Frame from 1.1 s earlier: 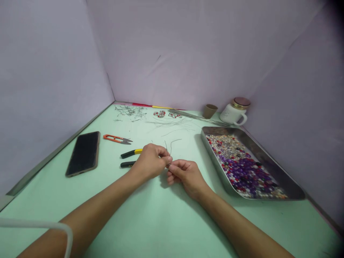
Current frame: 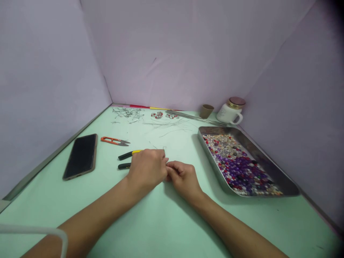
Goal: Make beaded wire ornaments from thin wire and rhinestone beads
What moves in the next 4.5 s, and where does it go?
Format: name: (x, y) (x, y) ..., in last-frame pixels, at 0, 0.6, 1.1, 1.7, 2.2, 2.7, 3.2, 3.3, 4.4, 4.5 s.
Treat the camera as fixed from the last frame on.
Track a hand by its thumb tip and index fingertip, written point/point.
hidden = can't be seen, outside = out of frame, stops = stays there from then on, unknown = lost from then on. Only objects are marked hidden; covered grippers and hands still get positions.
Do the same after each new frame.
left hand: (164, 159)/(162, 165) (166, 152)/(168, 151) (167, 160)/(167, 164) (169, 159)/(168, 162) (171, 162)/(170, 164) (170, 164)/(170, 164) (172, 167)/(170, 168) (172, 167)/(170, 169) (167, 163)/(168, 165) (166, 164)/(168, 165)
right hand: (168, 169)/(163, 174) (168, 161)/(167, 164) (168, 161)/(167, 165) (169, 161)/(169, 166) (173, 161)/(171, 170) (174, 162)/(173, 171) (174, 164)/(173, 173) (174, 164)/(173, 174) (169, 163)/(168, 169) (169, 163)/(168, 169)

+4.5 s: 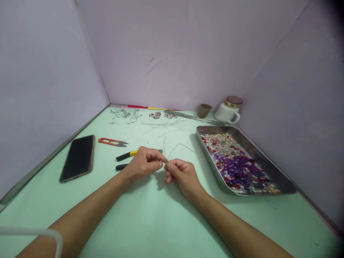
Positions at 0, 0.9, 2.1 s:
right hand: (166, 163)/(166, 170) (172, 156)/(165, 163) (163, 162)/(162, 170)

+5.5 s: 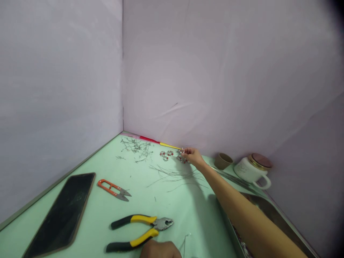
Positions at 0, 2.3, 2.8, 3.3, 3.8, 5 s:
thin wire piece with rhinestone bead: hidden hidden hidden hidden (179, 253) outside
beaded wire ring ornament: (183, 151) (164, 151) (168, 148) hidden hidden hidden
right hand: (181, 154)/(181, 154) (164, 154)/(162, 151) (168, 151)/(165, 149) (180, 155)/(174, 153) outside/(214, 254) outside

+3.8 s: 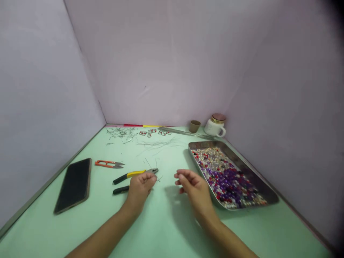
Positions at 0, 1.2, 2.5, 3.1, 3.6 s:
thin wire piece with rhinestone bead: (157, 178) (165, 189) (166, 188) (166, 190) (164, 194)
left hand: (158, 177)/(156, 182) (164, 187)/(165, 193) (164, 189)/(166, 193) (162, 192)/(165, 196) (159, 195)/(162, 203)
right hand: (178, 173)/(176, 170) (165, 190)/(163, 197) (167, 189)/(167, 196) (166, 190)/(165, 196) (164, 193)/(164, 202)

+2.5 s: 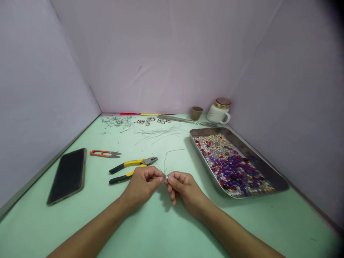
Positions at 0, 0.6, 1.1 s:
left hand: (163, 178)/(165, 182) (160, 180)/(165, 185) (157, 184)/(161, 192)
right hand: (166, 177)/(166, 185) (165, 179)/(165, 185) (162, 182)/(163, 191)

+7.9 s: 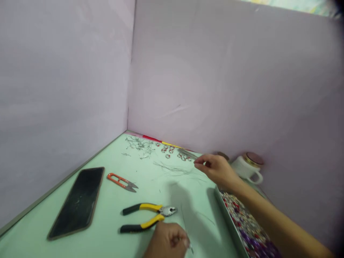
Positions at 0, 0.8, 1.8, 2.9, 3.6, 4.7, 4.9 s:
right hand: (196, 164)/(194, 165) (196, 257)/(194, 249) outside/(196, 254) (204, 247)/(195, 245) (197, 247)/(191, 243) (197, 252)/(191, 248) (196, 249)/(192, 248)

